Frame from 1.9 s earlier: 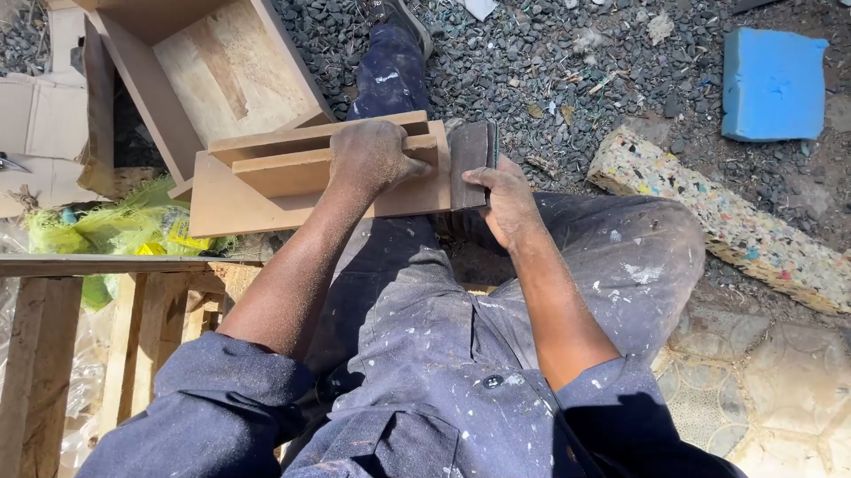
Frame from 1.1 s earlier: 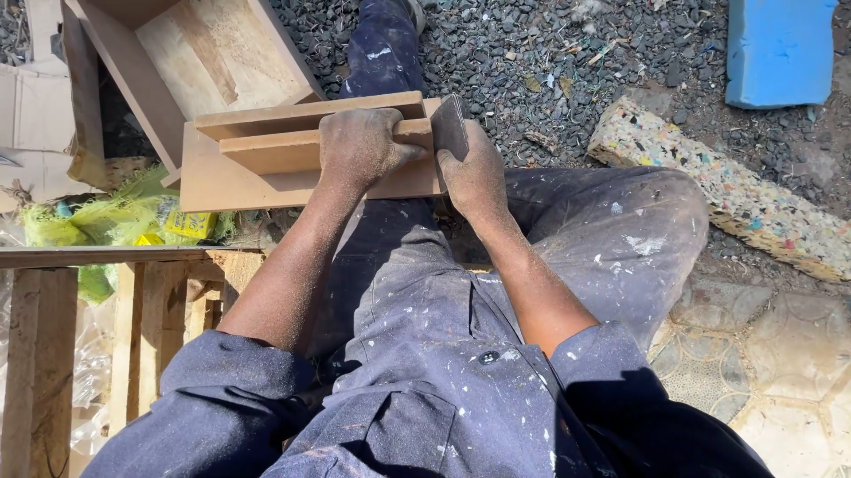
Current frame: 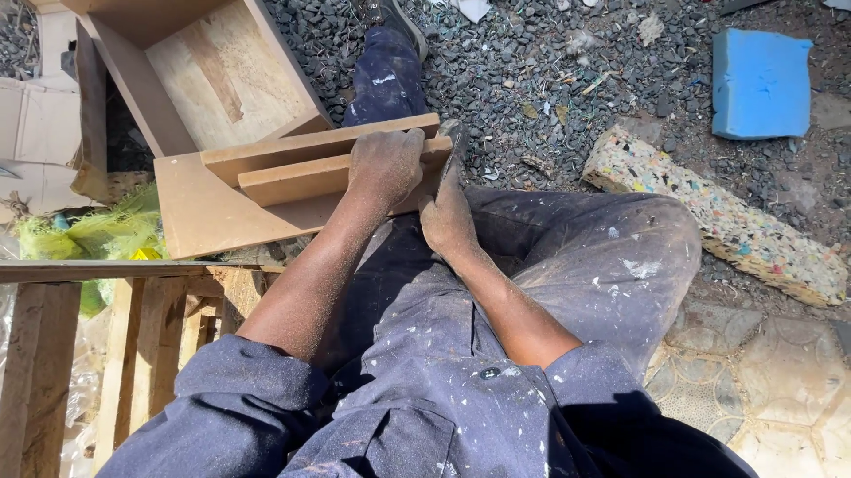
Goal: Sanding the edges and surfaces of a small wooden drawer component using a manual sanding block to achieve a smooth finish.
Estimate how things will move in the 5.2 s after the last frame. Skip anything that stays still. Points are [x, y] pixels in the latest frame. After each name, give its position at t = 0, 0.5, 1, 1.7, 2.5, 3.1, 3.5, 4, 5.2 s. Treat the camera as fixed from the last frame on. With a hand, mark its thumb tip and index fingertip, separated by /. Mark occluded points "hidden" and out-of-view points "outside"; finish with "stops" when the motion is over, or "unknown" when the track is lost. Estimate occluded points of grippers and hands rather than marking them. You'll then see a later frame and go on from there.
wooden drawer component with two upright slats: [303, 183] [306, 185] [315, 188] [334, 170] [332, 172] [335, 170] [333, 170] [339, 170] [337, 162]
dark folded sandpaper pad: [455, 151] [456, 150] [472, 132] [482, 171] [470, 161] [473, 157] [468, 171] [467, 155] [490, 146]
left hand: [408, 155]/[407, 153] [408, 160]/[412, 149] [413, 167]/[415, 153] [425, 131]/[405, 167] [423, 122]/[402, 168] [427, 124]/[402, 171] [424, 120]/[398, 170] [423, 119]/[396, 171] [441, 151]/[414, 149]
right hand: [424, 194]/[453, 154] [435, 184]/[465, 132] [459, 171]/[487, 122] [494, 191]/[482, 168] [476, 175]/[463, 153] [479, 169]/[465, 149] [473, 179]/[458, 160] [473, 167]/[460, 146] [494, 153]/[502, 125]

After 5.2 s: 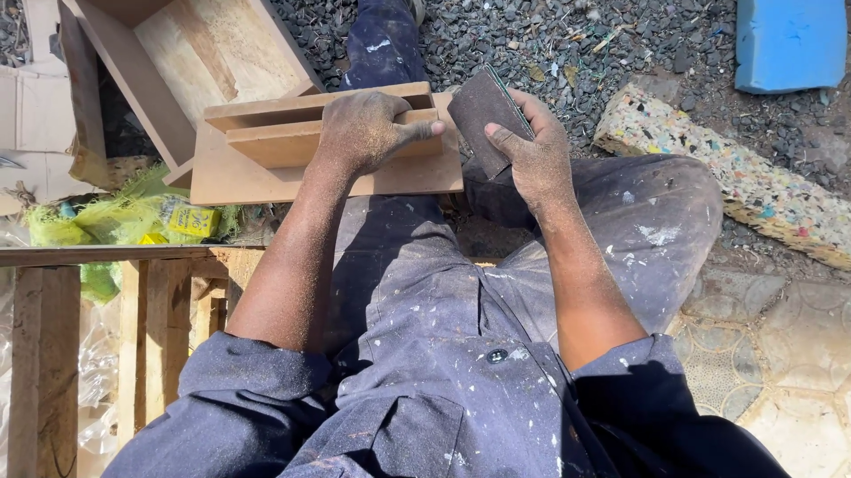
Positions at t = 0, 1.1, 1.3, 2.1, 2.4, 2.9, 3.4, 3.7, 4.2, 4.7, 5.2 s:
wooden drawer component with two upright slats: [326, 143] [312, 151] [313, 150] [305, 155] [308, 155] [308, 157] [308, 156] [307, 159] [318, 158] [319, 162] [331, 160]
dark folded sandpaper pad: [488, 119] [491, 124] [489, 128] [465, 132] [464, 134] [462, 136] [463, 136] [464, 143] [520, 123] [560, 95] [481, 137]
left hand: [435, 127]/[407, 127] [426, 77]/[407, 114] [436, 76]/[414, 113] [446, 79]/[417, 118] [445, 81]/[419, 117] [448, 82]/[419, 117] [446, 84]/[420, 116] [451, 84]/[423, 117] [448, 90]/[421, 123] [445, 100]/[424, 129] [441, 86]/[422, 130]
right hand: [492, 127]/[500, 96] [497, 122]/[504, 100] [496, 125]/[502, 102] [424, 159]/[474, 99] [425, 156]/[472, 105] [426, 157]/[473, 106] [428, 159]/[472, 113] [431, 163]/[472, 120] [524, 134]/[525, 98] [565, 100]/[565, 69] [464, 164]/[489, 122]

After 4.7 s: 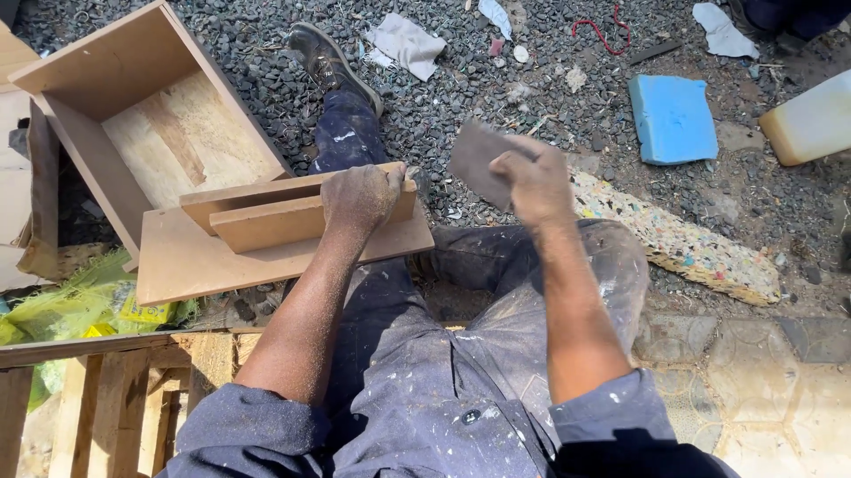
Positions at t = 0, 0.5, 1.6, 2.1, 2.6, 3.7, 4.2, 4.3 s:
wooden drawer component with two upright slats: [283, 231] [295, 229] [309, 227] [312, 224] [305, 219] [309, 216] stops
dark folded sandpaper pad: [487, 163] [427, 200] [443, 189] [490, 167] [418, 184] [428, 203] [435, 203] [428, 206]
left hand: [394, 171]/[379, 196] [389, 160]/[377, 197] [396, 161]/[378, 197] [397, 160]/[380, 200] [388, 207]/[390, 206] [401, 208]/[390, 199] stops
right hand: [491, 167]/[488, 143] [415, 224]/[433, 188] [437, 202]/[449, 174] [484, 173]/[493, 147] [415, 219]/[416, 158] [428, 234]/[422, 167] [437, 243]/[428, 181] [441, 245]/[427, 188]

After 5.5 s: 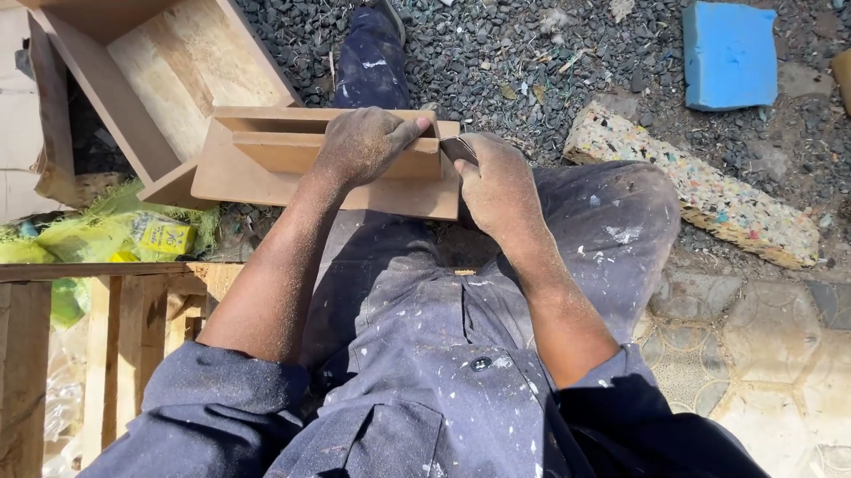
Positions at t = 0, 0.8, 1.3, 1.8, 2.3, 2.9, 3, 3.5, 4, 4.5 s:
dark folded sandpaper pad: [459, 150] [466, 156] [443, 170] [443, 175] [485, 118] [459, 146] [442, 168] [435, 180] [438, 171] [450, 158]
left hand: [422, 119]/[394, 161] [430, 121]/[401, 162] [435, 128]/[401, 165] [434, 126]/[404, 158] [435, 125]/[404, 163] [437, 121]/[408, 144] [434, 124]/[408, 146] [428, 124]/[404, 157] stops
right hand: [458, 165]/[455, 145] [469, 173]/[464, 154] [444, 185]/[453, 154] [444, 184]/[450, 164] [467, 126]/[484, 115] [447, 159]/[472, 136] [433, 180]/[455, 168] [433, 193]/[450, 173] [432, 178]/[448, 171] [445, 160]/[461, 148]

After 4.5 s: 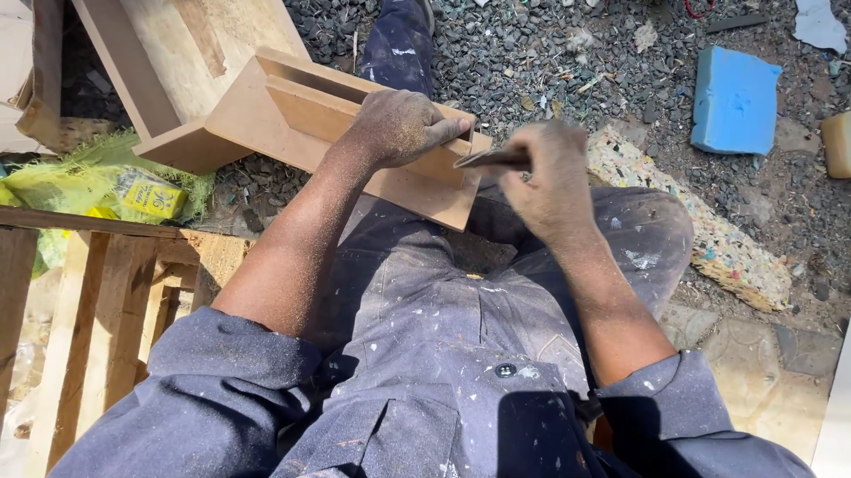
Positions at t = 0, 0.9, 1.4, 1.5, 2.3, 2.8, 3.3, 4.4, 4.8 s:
dark folded sandpaper pad: [492, 159] [468, 169] [558, 108] [518, 161] [488, 150] [502, 131] [487, 166] [493, 168] [488, 158]
left hand: [465, 120]/[434, 150] [465, 123]/[425, 138] [467, 128]/[429, 141] [467, 131]/[428, 143] [467, 134]/[430, 150] [464, 137]/[435, 149] [465, 136]/[435, 158] stops
right hand: [486, 161]/[505, 152] [458, 176]/[485, 169] [540, 105]/[599, 85] [510, 151]/[542, 134] [486, 145]/[483, 155] [521, 99]/[518, 122] [492, 125]/[480, 142] [488, 207]/[477, 129] [488, 200]/[472, 126]

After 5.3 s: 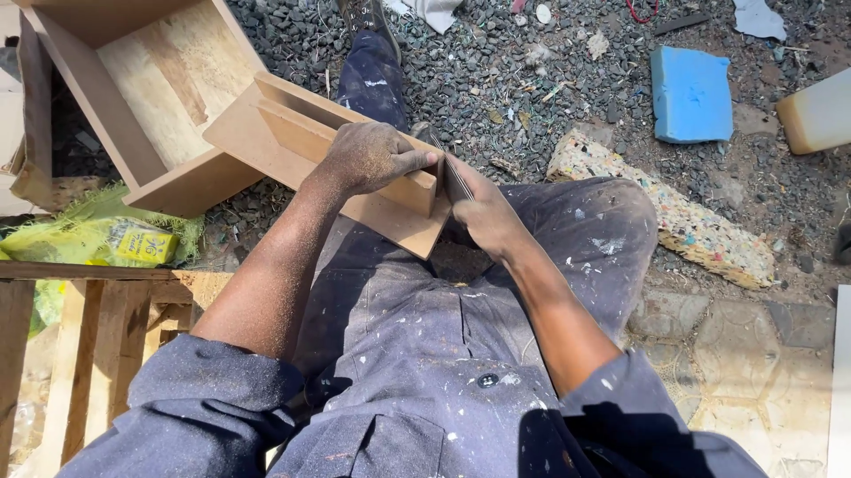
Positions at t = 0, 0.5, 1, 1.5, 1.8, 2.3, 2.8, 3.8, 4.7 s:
wooden drawer component with two upright slats: [332, 162] [350, 162] [365, 165] [383, 153] [395, 157] [371, 145] [324, 149] [320, 160] [324, 167]
dark folded sandpaper pad: [456, 182] [497, 204] [503, 205] [500, 206] [509, 211] [508, 192] [469, 175] [455, 160] [448, 137]
left hand: [432, 155]/[408, 176] [434, 153]/[407, 172] [411, 138]/[401, 150] [397, 155]/[387, 160] [406, 146]/[404, 142] [422, 159]/[417, 163] [429, 148]/[434, 147] [401, 126]/[393, 158] [407, 141]/[393, 171]
right hand: [460, 225]/[435, 154] [505, 242]/[493, 177] [513, 215]/[516, 189] [508, 217]/[507, 195] [517, 221]/[518, 201] [505, 211]/[516, 183] [461, 209]/[474, 168] [452, 166]/[463, 151] [444, 141]/[447, 129]

